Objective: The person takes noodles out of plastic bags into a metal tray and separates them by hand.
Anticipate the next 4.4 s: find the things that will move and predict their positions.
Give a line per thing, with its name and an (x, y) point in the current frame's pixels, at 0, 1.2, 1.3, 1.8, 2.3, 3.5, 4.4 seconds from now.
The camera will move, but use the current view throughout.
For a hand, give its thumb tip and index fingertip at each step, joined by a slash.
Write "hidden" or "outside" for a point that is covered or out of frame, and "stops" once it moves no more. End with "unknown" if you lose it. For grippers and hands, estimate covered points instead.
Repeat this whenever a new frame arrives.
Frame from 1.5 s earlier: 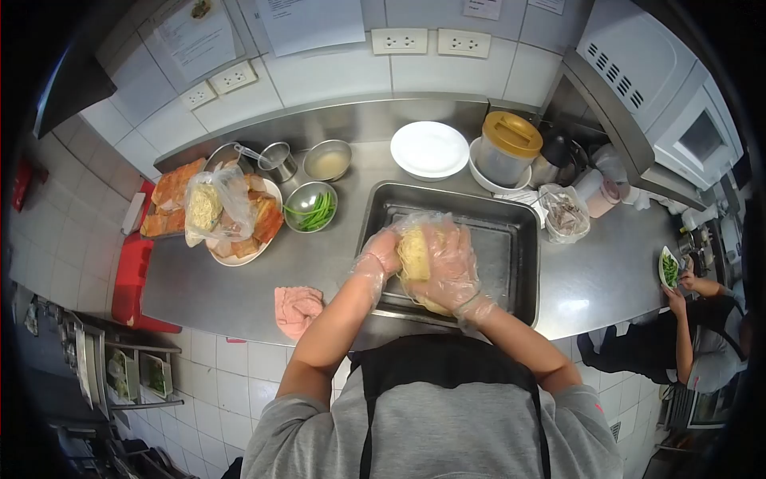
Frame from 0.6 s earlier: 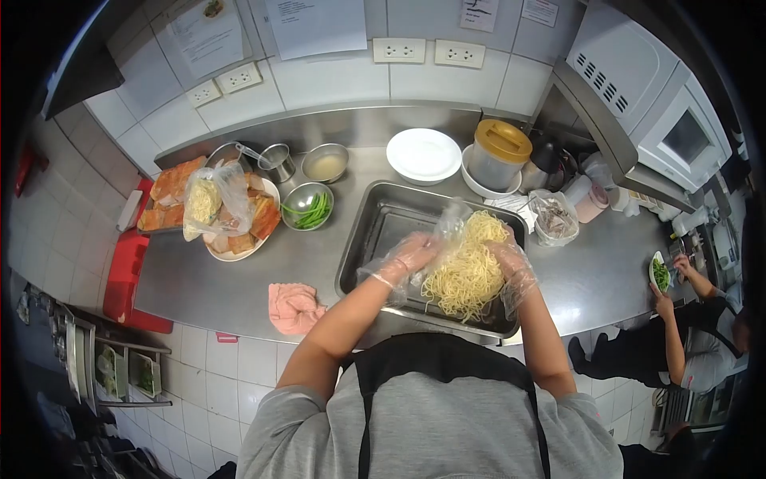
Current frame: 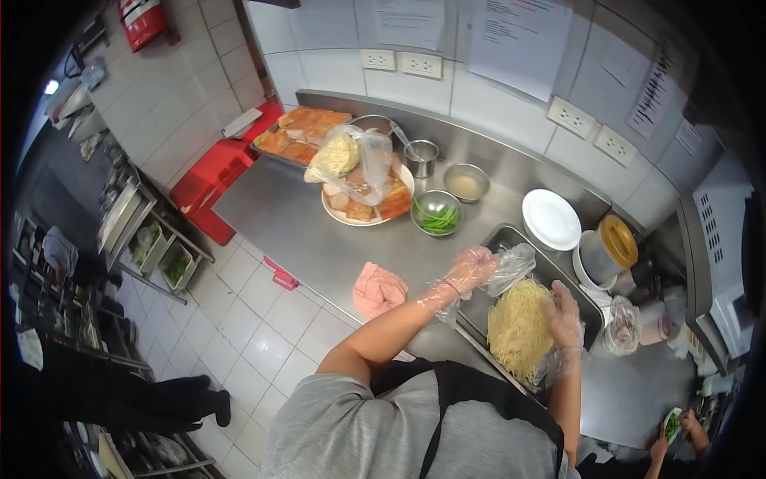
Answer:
bundle of yellow noodles: (521, 328) (522, 328) (523, 323) (533, 325) (548, 325) (539, 323) (533, 322)
left hand: (492, 260)/(487, 265) (520, 277)/(530, 258) (527, 299)/(536, 285) (524, 301)/(532, 293) (519, 306)/(527, 291) (549, 294)/(546, 278) (540, 273)/(541, 278)
right hand: (543, 306)/(554, 285) (506, 322)/(553, 308) (504, 327)/(554, 313) (517, 344)/(568, 318) (541, 331)/(555, 308) (550, 312)/(555, 306) (549, 299)/(564, 280)

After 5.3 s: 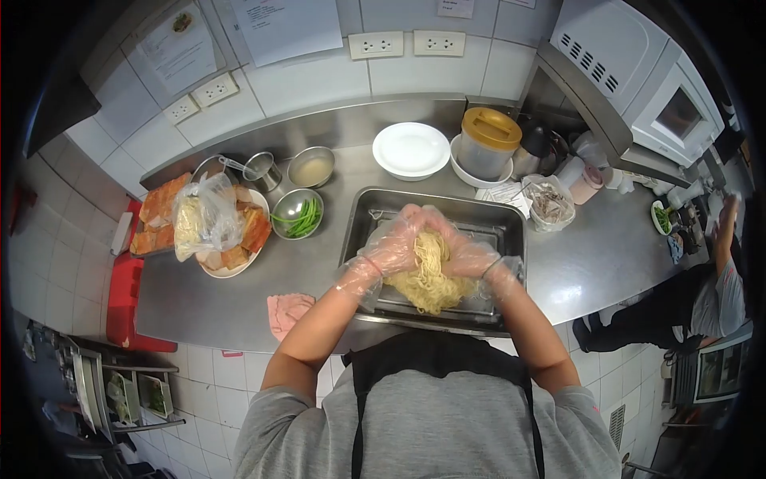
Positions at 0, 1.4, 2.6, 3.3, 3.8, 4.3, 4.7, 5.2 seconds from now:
bundle of yellow noodles: (430, 273) (442, 258) (414, 256) (423, 259) (445, 252) (434, 252) (421, 276) (429, 270)
left hand: (426, 252)/(435, 219) (438, 255)/(430, 219) (414, 262)/(401, 246) (430, 248)/(423, 220) (444, 248)/(446, 213) (454, 264)/(452, 209) (440, 251)/(442, 218) (439, 262)/(426, 206)
right hand: (437, 258)/(426, 225) (436, 255)/(441, 225) (422, 257)/(406, 224) (408, 226)/(401, 199) (441, 201)/(435, 188) (460, 233)/(457, 225) (440, 244)/(443, 234) (439, 256)/(436, 230)

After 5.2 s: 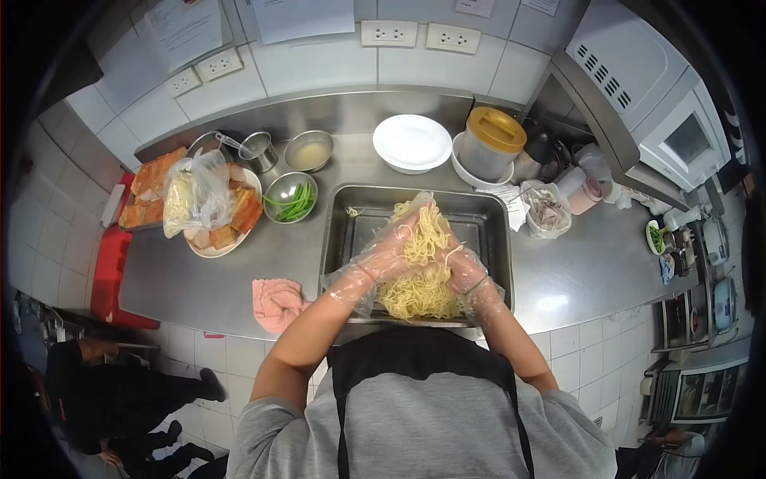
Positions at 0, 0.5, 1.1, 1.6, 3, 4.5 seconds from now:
left hand: (432, 258)/(424, 200) (395, 240)/(399, 223) (388, 245)/(389, 221) (383, 242)/(381, 227) (398, 235)/(401, 217) (388, 239)/(391, 222)
right hand: (432, 252)/(431, 225) (451, 229)/(448, 219) (438, 227)/(434, 212) (436, 224)/(438, 216) (426, 238)/(420, 220) (437, 233)/(439, 217)

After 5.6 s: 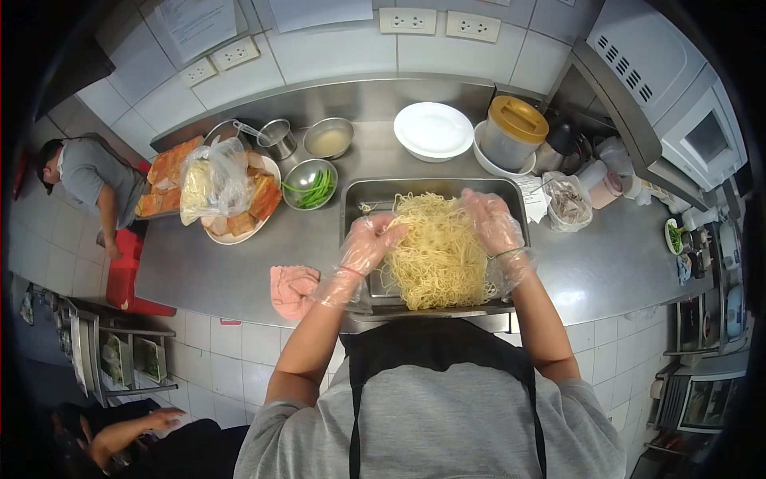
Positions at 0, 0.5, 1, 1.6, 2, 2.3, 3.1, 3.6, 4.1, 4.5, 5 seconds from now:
small clump of stuck noodles: hidden hidden hidden hidden hidden hidden hidden (434, 216) (465, 199) (456, 199) (444, 201)
left hand: (405, 231)/(404, 224) (403, 226)/(403, 219) (393, 212)/(394, 208) (434, 228)/(428, 218) (415, 224)/(421, 226) (406, 224)/(408, 224) (427, 230)/(423, 223) (428, 230)/(424, 224) (410, 232)/(403, 207) (443, 211)/(439, 203) (422, 209)/(422, 210)
right hand: (461, 201)/(461, 208) (429, 224)/(419, 207) (421, 228)/(417, 215) (455, 203)/(451, 208) (449, 212)/(451, 202) (453, 206)/(452, 205) (455, 196)/(452, 190) (457, 208)/(453, 202) (476, 194)/(473, 192) (446, 206)/(448, 197) (458, 206)/(457, 197)

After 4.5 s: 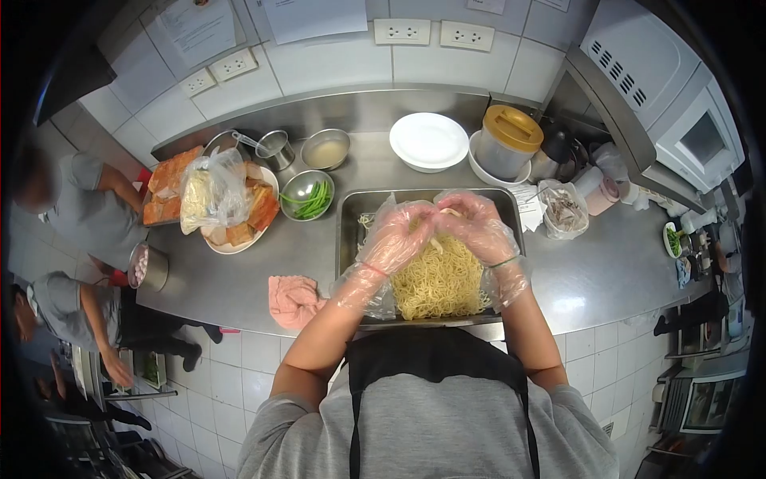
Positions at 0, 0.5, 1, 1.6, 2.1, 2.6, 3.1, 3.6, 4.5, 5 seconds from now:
bundle of yellow noodles: (437, 273) (436, 264) (419, 255) (433, 259) (434, 260) (434, 249) (441, 229) (451, 226) (433, 253) (440, 270)
small clump of stuck noodles: (449, 210) (437, 212) (306, 239) (286, 258) (286, 258) (286, 258) hidden hidden hidden hidden
left hand: (435, 222)/(431, 214) (415, 221)/(415, 221) (301, 217)/(303, 214) (418, 296)/(412, 275) (415, 238)/(412, 239) (409, 256)/(410, 229) (420, 223)/(424, 211) (448, 213)/(449, 202) (420, 251)/(432, 237) (435, 267)/(451, 254)
right hand: (438, 218)/(440, 208) (451, 217)/(450, 208) (417, 254)/(409, 232) (454, 241)/(458, 217) (458, 252)/(449, 221) (429, 288)/(422, 257) (445, 248)/(437, 220) (432, 244)/(431, 218) (430, 294)/(442, 245) (437, 302)/(449, 261)

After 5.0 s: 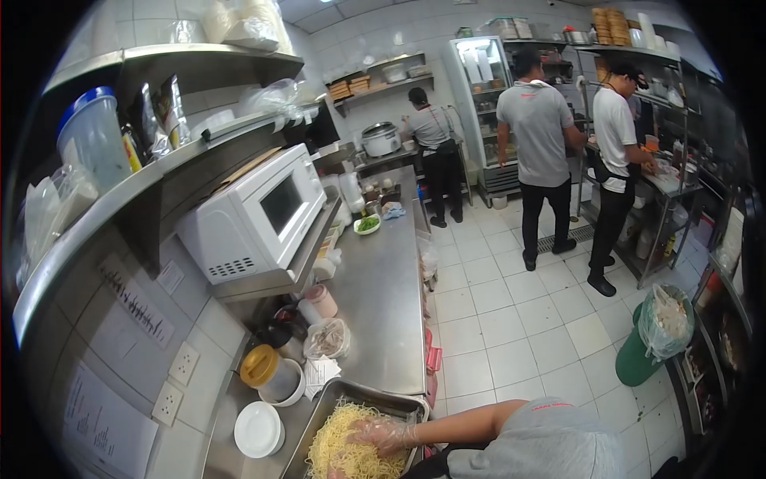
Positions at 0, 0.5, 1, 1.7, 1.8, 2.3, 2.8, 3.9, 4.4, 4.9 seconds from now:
bundle of yellow noodles: (352, 445) (353, 447) (356, 443) (360, 448) (357, 450) (334, 449) (352, 467) (346, 452) (355, 446) (357, 447)
left hand: (346, 449)/(340, 437) (327, 446)/(321, 434) (342, 451)/(337, 440) (316, 453)/(311, 443) (319, 452)/(315, 441) (314, 459)/(311, 447) (320, 474)/(305, 467) (327, 456)/(298, 443) (313, 450)/(297, 439) (301, 453)/(304, 445)
right hand: (381, 449)/(347, 439) (376, 447)/(346, 427) (375, 443)/(365, 423) (384, 440)/(358, 430) (375, 441)/(352, 432) (356, 423)/(336, 409) (369, 450)/(343, 443) (325, 448)/(309, 431) (311, 457)/(306, 448) (314, 461)/(310, 449)

